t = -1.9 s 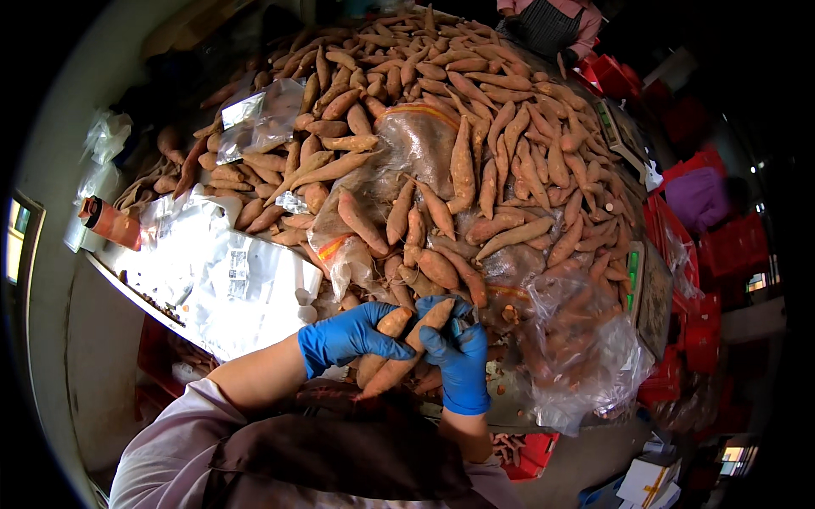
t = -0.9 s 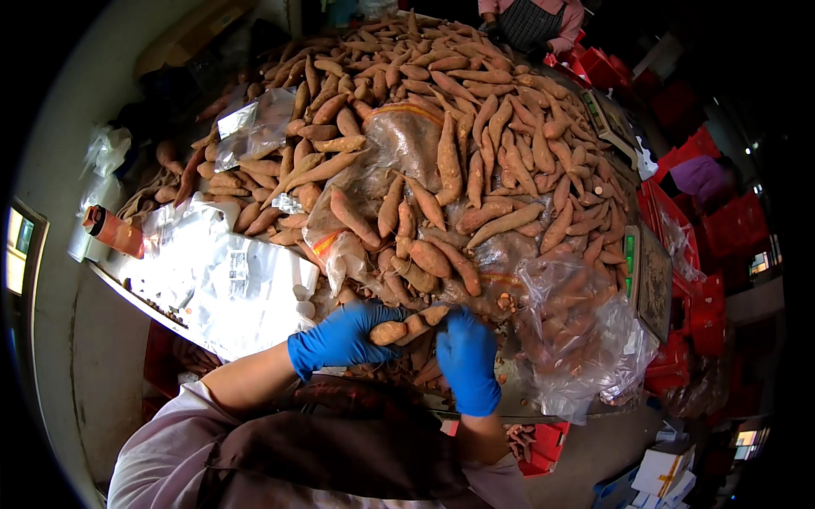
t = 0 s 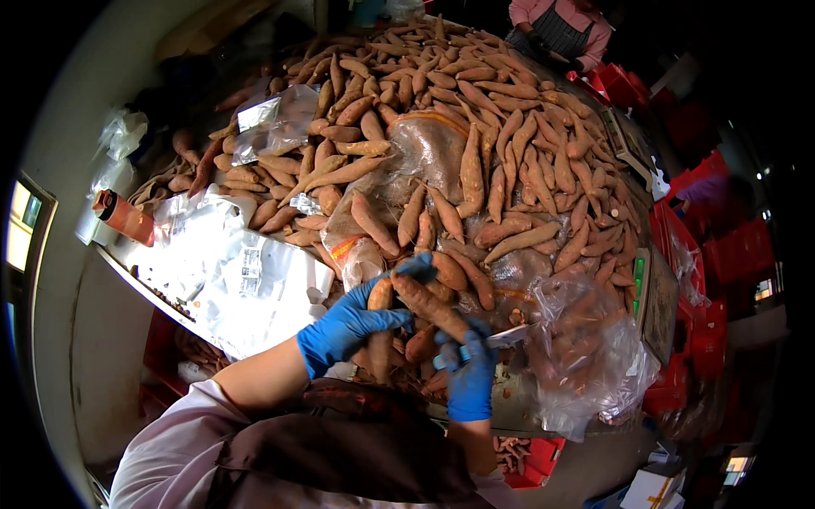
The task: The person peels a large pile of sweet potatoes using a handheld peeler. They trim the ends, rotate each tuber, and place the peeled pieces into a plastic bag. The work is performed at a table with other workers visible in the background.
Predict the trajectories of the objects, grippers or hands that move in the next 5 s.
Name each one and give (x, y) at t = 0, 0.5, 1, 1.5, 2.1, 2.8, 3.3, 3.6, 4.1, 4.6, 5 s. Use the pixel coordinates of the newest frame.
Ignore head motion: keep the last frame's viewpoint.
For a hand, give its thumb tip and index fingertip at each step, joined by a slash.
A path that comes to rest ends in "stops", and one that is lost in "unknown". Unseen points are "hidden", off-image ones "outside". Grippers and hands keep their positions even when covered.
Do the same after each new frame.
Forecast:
small peeling knife: (502, 338) (432, 325) (448, 312) (433, 356) (375, 361) (322, 363) (437, 338) (444, 276) (443, 327) (467, 309) (485, 310)
slim sweet potato: (379, 324) (392, 320) (375, 318) (363, 303) (345, 345) (212, 329) (240, 332) (258, 333) (291, 335) stops
tapered sweet potato: (430, 308) (423, 314) (406, 326) (404, 327) (395, 341) (245, 322) (302, 331) (300, 328) (296, 321) stops
plump sweet potato: (447, 270) (447, 270) (447, 270) (447, 270) (447, 270) (447, 270) (447, 270) (463, 259) (418, 301) (426, 357) (407, 299)
clear plastic bag: hidden hidden hidden hidden hidden (283, 356) (317, 342) (284, 321) stops
left hand: (409, 317)/(422, 273) (410, 339)/(416, 314) (407, 347)/(419, 319) (410, 326)/(423, 306) (391, 320)/(413, 310) (251, 324)/(265, 306) (311, 341)/(317, 323) (355, 332)/(368, 331) (428, 323)/(431, 293) (421, 386)/(440, 345) (390, 280)/(419, 283)
right hand: (468, 329)/(461, 317) (430, 326)/(432, 308) (448, 312)/(435, 316) (404, 352)/(413, 344) (420, 340)/(401, 328) (337, 362)/(334, 352) (419, 336)/(415, 319) (438, 277)/(459, 259) (418, 323)/(432, 313) (465, 316)/(464, 312) (429, 319)/(440, 284)

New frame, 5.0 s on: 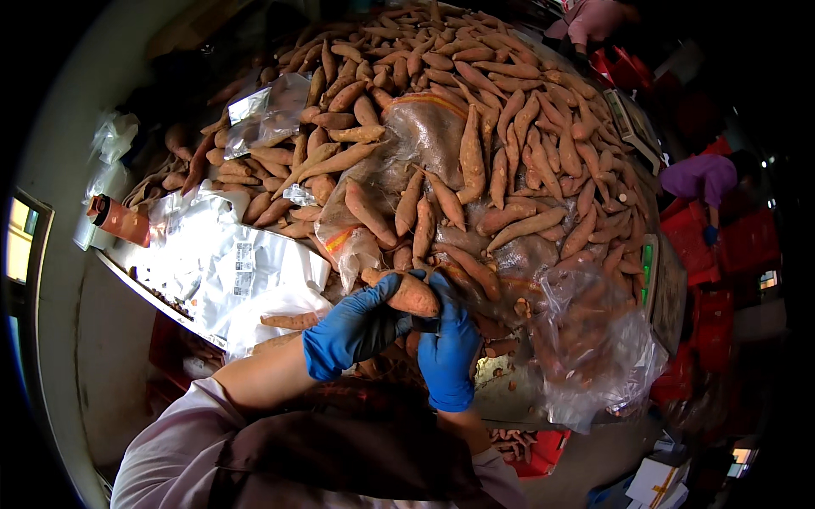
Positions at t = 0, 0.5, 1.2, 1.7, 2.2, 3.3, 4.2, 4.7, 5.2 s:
small peeling knife: (491, 301) (512, 302) (460, 311) (417, 317) (432, 319) hidden (451, 313) (444, 317) hidden
plump sweet potato: (407, 294) (396, 306) (369, 333) (377, 317) (376, 316) hidden (339, 339) (240, 318) (223, 339)
tan sweet potato: hidden hidden hidden (387, 277) (404, 282) (418, 338) (379, 302) (245, 289) (232, 309)
clear plastic bag: (274, 323) (274, 323) (274, 323) (274, 323) (274, 323) (274, 323) (274, 323) (274, 323) (301, 339)
left hand: (389, 274)/(421, 275) (381, 288)/(415, 282) (365, 284)/(376, 297) (390, 288)/(404, 268) (373, 258)/(411, 269) (405, 340)/(425, 308) (335, 294)/(387, 278) (218, 277)/(243, 258) (210, 301)/(237, 283)
right hand: (431, 314)/(442, 277) (506, 290)/(508, 276) (487, 186)/(501, 182) (400, 313)/(398, 306) (417, 309)/(423, 296) (468, 308)/(468, 299) (429, 301)/(404, 310) (424, 308)/(409, 332) (363, 338)/(374, 306)

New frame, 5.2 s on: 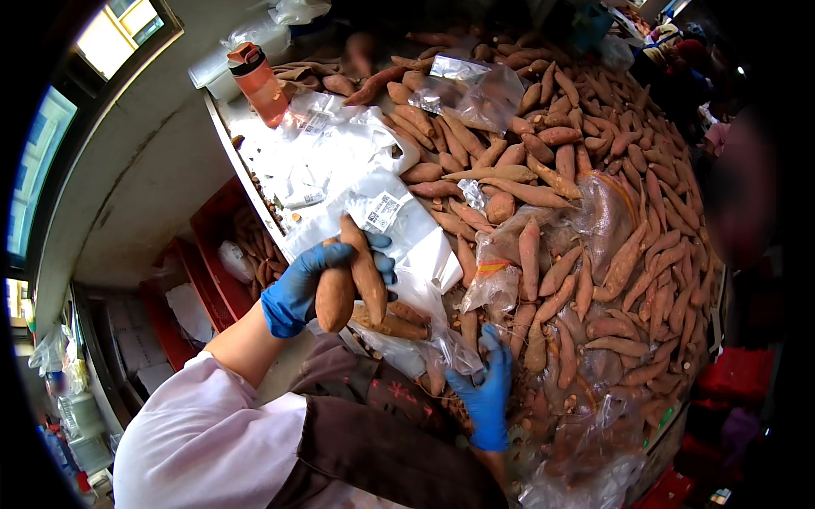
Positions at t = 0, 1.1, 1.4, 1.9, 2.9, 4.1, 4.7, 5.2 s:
small peeling knife: hidden (593, 306) (581, 335) (553, 389) hidden (545, 404) (541, 397) (538, 392)
plump sweet potato: (335, 293) (410, 296) stops
pointed reddish sweet potato: (585, 285) (585, 285) (581, 275) (543, 365) (529, 352) (506, 347) (503, 348) (500, 348)
long yellowish sweet potato: (616, 345) (616, 345) (616, 345) (616, 345) (616, 345) (519, 331) (510, 372) (518, 319)
clear plastic bag: (414, 337) (388, 287) stops
left hand: (347, 248)/(381, 244) (439, 337)/(450, 347) (493, 369)/(510, 375) (525, 376)/(527, 365) (522, 319)/(537, 330) (531, 340)/(538, 324) (507, 383)/(524, 366) (526, 297)/(544, 305)
right hand: (455, 359)/(481, 338) (584, 307)/(589, 307) (569, 295)/(583, 299) (543, 374)/(544, 376) (530, 373)/(540, 360) (527, 394)/(533, 350) (551, 386)/(557, 369) (535, 377)/(533, 372)

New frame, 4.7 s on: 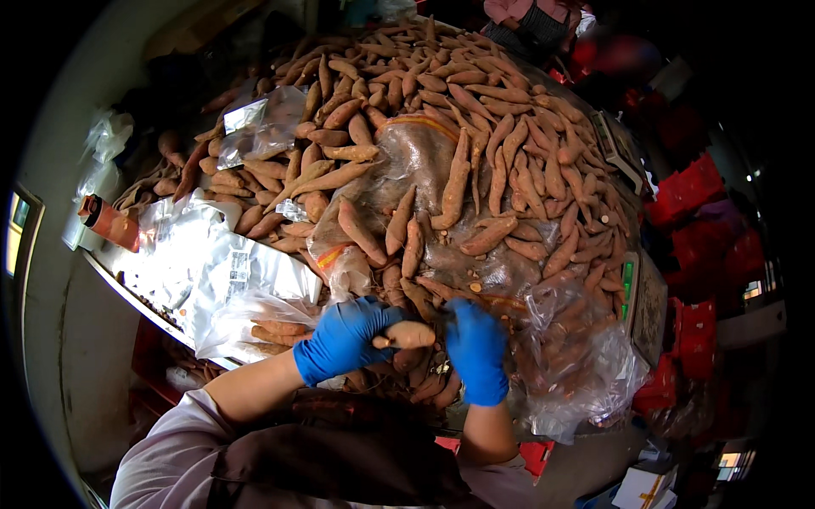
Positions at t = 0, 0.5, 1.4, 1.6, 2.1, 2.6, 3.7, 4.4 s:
small peeling knife: (449, 339) (444, 336) hidden hidden (571, 463) (590, 429) hidden (478, 331)
pointed reddish sweet potato: (368, 320) (365, 321) (366, 344) (362, 353) (350, 352) (348, 348) (384, 323) (363, 341)
long yellowish sweet potato: (407, 335) (386, 286) (383, 306) (389, 318) (580, 433) hidden hidden hidden
large crooked sweet potato: (456, 182) (456, 182) (456, 182) (456, 182) (456, 182) (456, 182) (410, 328) (393, 323)
left hand: (398, 347)/(403, 323) (361, 266)/(389, 262) (385, 309)/(409, 286) (388, 335)/(401, 316) (377, 315)/(394, 317) (370, 309)/(391, 316) (412, 331)/(419, 312) (391, 303)/(408, 293)
right hand: (456, 324)/(452, 306) (431, 326)/(427, 323) (423, 338)/(418, 319) (405, 343)/(397, 333) (574, 446)/(570, 426) (584, 412)/(580, 404) (431, 337)/(425, 316) (463, 326)/(455, 326)

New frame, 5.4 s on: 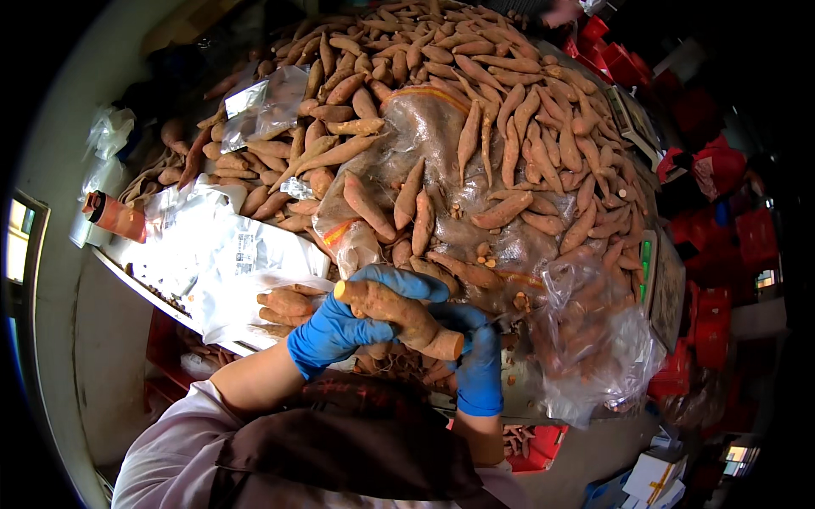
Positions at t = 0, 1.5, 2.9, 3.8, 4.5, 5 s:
small peeling knife: hidden (435, 298) hidden (584, 312) (412, 324) (326, 323)
large crooked sweet potato: (400, 317) (319, 309) hidden hidden hidden hidden
clear plastic bag: (270, 309) (312, 311) (630, 245) (576, 268) stops
translucent white plastic bag: hidden hidden (284, 285) (288, 306) (295, 313) (285, 327)
left hand: (405, 334)/(416, 286) (277, 312)/(272, 264) (311, 334)/(323, 318) (262, 295)/(261, 293) (293, 322)/(270, 282) (268, 307)/(269, 309)
right hand: (462, 323)/(443, 312) (408, 305)/(405, 305) (688, 281)/(685, 277) (550, 308)/(541, 300) (341, 317)/(324, 303) (336, 327)/(327, 314)

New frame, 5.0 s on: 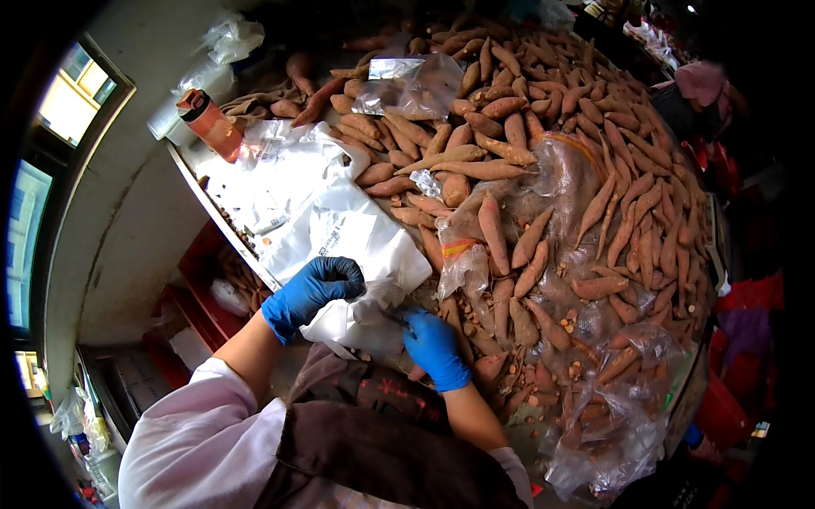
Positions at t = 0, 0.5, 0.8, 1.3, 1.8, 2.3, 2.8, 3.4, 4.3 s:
small peeling knife: (399, 321) (394, 295) (443, 297) (437, 310) (453, 335) (461, 305) (534, 314) (514, 312) hidden
translucent white plastic bag: (363, 312) (368, 315) (374, 309) (388, 306) (404, 307) (378, 315) (412, 307) (375, 284) (349, 212)
short stubby sweet potato: (489, 369) (489, 369) hidden hidden hidden hidden hidden hidden (508, 360)
left hand: (360, 290)/(359, 292) (363, 314)/(366, 310) (351, 307)/(350, 304) (377, 328)/(372, 319) (414, 343)/(408, 336) (378, 313)/(380, 312) (350, 273)/(347, 269) (363, 244)/(372, 238) (416, 342)/(432, 337)
right hand: (407, 328)/(402, 313) (396, 304)/(401, 294) (419, 290)/(406, 301) (415, 304)/(410, 308) (417, 324)/(418, 323) (433, 303)/(425, 293) (517, 314)/(515, 307) (489, 300)/(489, 297) (497, 365)/(529, 350)

